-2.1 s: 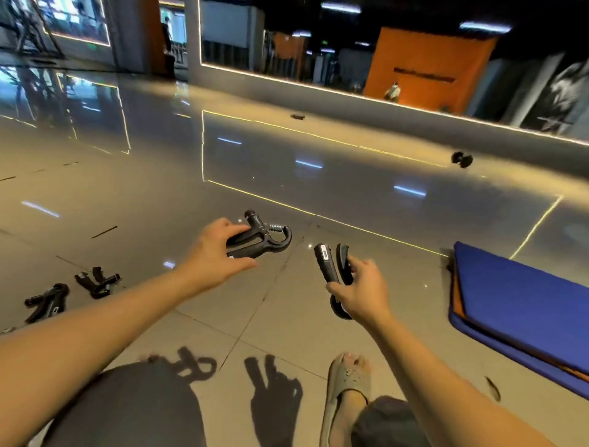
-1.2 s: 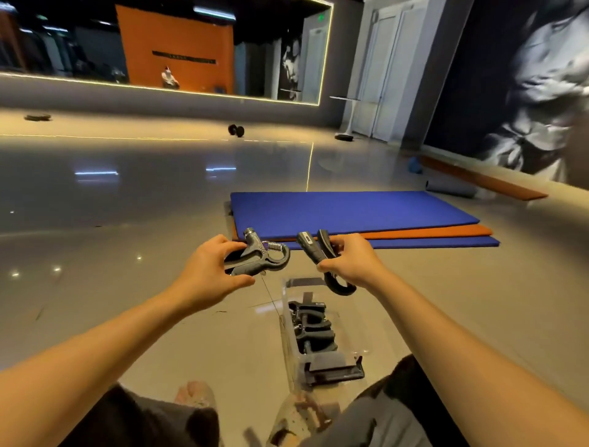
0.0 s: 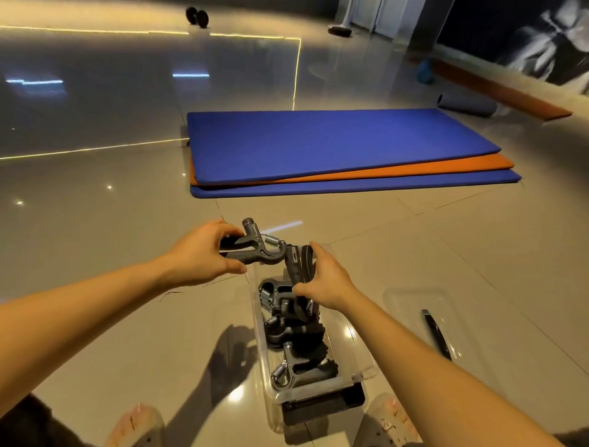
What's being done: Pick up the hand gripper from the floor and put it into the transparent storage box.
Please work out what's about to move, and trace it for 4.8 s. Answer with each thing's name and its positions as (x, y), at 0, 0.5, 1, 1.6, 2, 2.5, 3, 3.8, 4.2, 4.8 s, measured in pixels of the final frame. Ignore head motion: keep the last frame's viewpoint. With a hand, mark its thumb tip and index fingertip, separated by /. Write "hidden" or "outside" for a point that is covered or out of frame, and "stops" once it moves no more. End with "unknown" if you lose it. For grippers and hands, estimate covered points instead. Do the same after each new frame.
black and gray hand gripper: (301, 272) (289, 255) (290, 277) (290, 280) (292, 280) (284, 281) (285, 290) (286, 292) (287, 289) (285, 287)
black and gray hand gripper: (254, 245) (247, 212) (254, 230) (259, 234) (258, 239) (251, 243) (254, 250) (260, 255) (268, 255) (269, 250)
left hand: (248, 265)/(246, 235) (245, 234)/(241, 205) (248, 247)/(244, 218) (254, 251)/(249, 221) (253, 256)/(247, 227) (245, 260)/(241, 232) (248, 266)/(246, 238) (253, 270)/(250, 242) (262, 269)/(260, 242) (267, 242)/(257, 233)
right hand: (290, 290)/(305, 248) (279, 269)/(295, 224) (280, 288)/(296, 250) (291, 265)/(306, 257) (292, 275)/(307, 253) (291, 295)/(298, 266) (304, 318)/(302, 288) (318, 332)/(307, 304) (307, 312)/(306, 290) (287, 239)/(286, 229)

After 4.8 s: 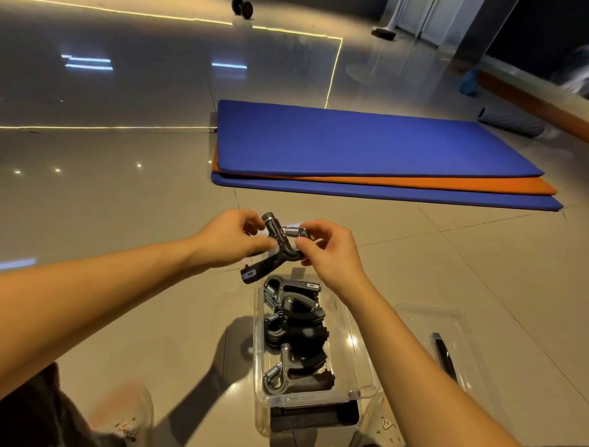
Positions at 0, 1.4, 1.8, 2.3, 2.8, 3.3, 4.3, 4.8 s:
black and gray hand gripper: (278, 248) (292, 245) (286, 288) (282, 286) (284, 286) (285, 296) hidden hidden
left hand: (277, 240)/(267, 229) (279, 258)/(271, 249) (267, 319)/(263, 267) (267, 320)/(272, 256) (265, 321)/(265, 261) (259, 299)/(257, 267) unknown
right hand: (298, 239)/(298, 228) (292, 263)/(301, 236) (298, 298)/(300, 270) (293, 293)/(291, 270) (298, 297)/(294, 274) (294, 258)/(290, 247) unknown

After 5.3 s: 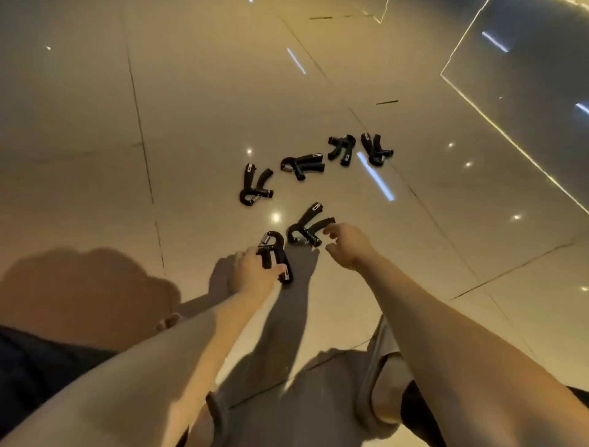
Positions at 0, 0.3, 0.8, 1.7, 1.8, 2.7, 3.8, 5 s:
black and gray hand gripper: (308, 227) (308, 227) (307, 230) (380, 235) (410, 237) hidden hidden outside
black and gray hand gripper: (274, 255) (274, 255) (258, 246) (301, 216) (321, 210) hidden hidden outside
left hand: (285, 264)/(262, 253) (298, 271)/(261, 248) (270, 264)/(244, 245) (317, 255)/(286, 217) (337, 259)/(303, 212) unknown
right hand: (330, 247)/(323, 233) (327, 235)/(321, 221) (320, 236)/(308, 213) (373, 251)/(395, 238) (403, 255)/(430, 242) unknown

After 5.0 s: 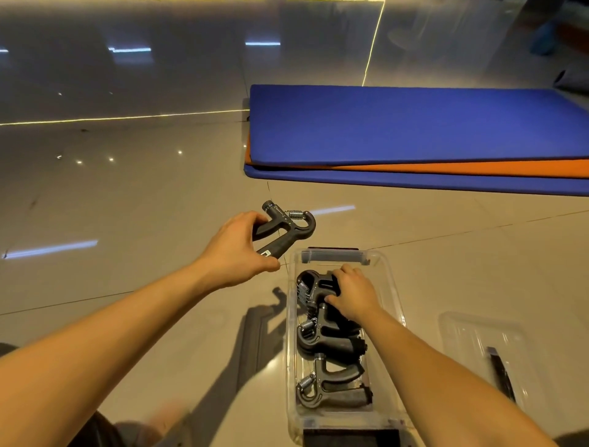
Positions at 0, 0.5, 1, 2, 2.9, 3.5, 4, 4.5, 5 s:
black and gray hand gripper: (283, 229) (313, 215) (321, 244) (309, 250) (320, 299) (332, 372) (325, 382) (326, 382) (323, 401)
left hand: (281, 261)/(272, 223) (312, 253)/(300, 209) (301, 218)/(293, 213) (291, 217)/(294, 223) (297, 260)/(304, 246) (300, 363)/(301, 285) (301, 361)/(300, 283) (301, 362)/(300, 283) (280, 369)/(278, 294)
right hand: (325, 296)/(332, 270) (360, 200)/(349, 213) (347, 222)/(346, 223) (307, 280)/(319, 232) (337, 323)/(337, 271) (346, 394)/(345, 344) (340, 401)/(336, 353) (350, 395)/(343, 355) (319, 356)/(327, 324)

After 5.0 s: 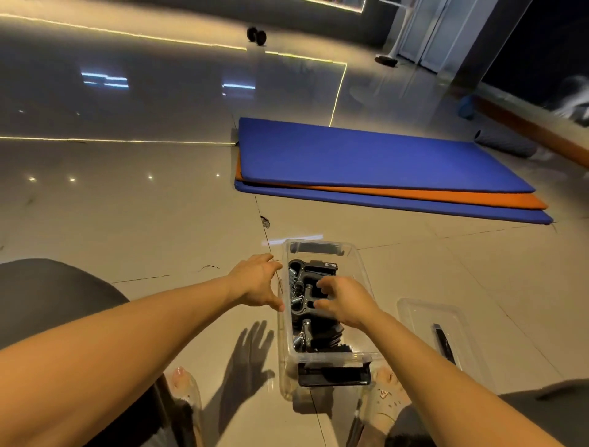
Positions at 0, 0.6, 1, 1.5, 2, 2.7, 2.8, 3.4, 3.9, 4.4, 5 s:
left hand: (286, 307)/(281, 259) (61, 388)/(52, 320) outside unknown
right hand: (313, 301)/(317, 282) (91, 320)/(112, 284) outside unknown

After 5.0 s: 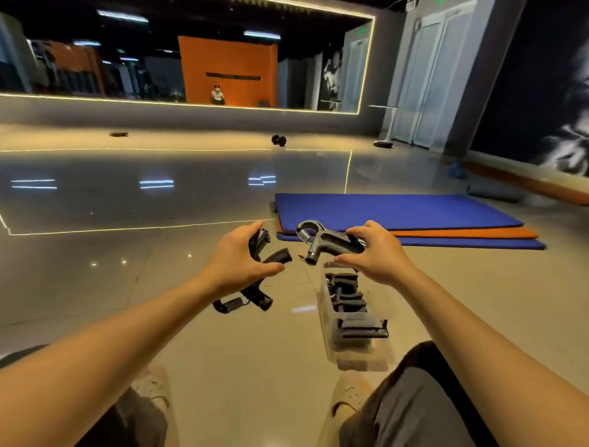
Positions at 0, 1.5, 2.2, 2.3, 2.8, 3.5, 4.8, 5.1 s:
black and gray hand gripper: (325, 242) (351, 233) (343, 240) (344, 243) (342, 276) (343, 296) (345, 272) (345, 272)
black and gray hand gripper: (250, 274) (313, 240) (311, 245) (311, 249) (308, 268) (311, 272) (321, 268) (333, 255)
left hand: (284, 266)/(262, 218) (333, 232)/(325, 213) (331, 237)/(325, 218) (331, 241)/(325, 222) (329, 261)/(323, 242) (333, 265)/(328, 245) (341, 260)/(338, 240) (343, 249)/(339, 230)
right hand: (332, 257)/(344, 236) (354, 242)/(362, 233) (355, 238)/(353, 241) (356, 241)/(351, 246) (353, 278)/(348, 270) (355, 300)/(349, 293) (340, 255)/(338, 255) (351, 251)/(349, 251)

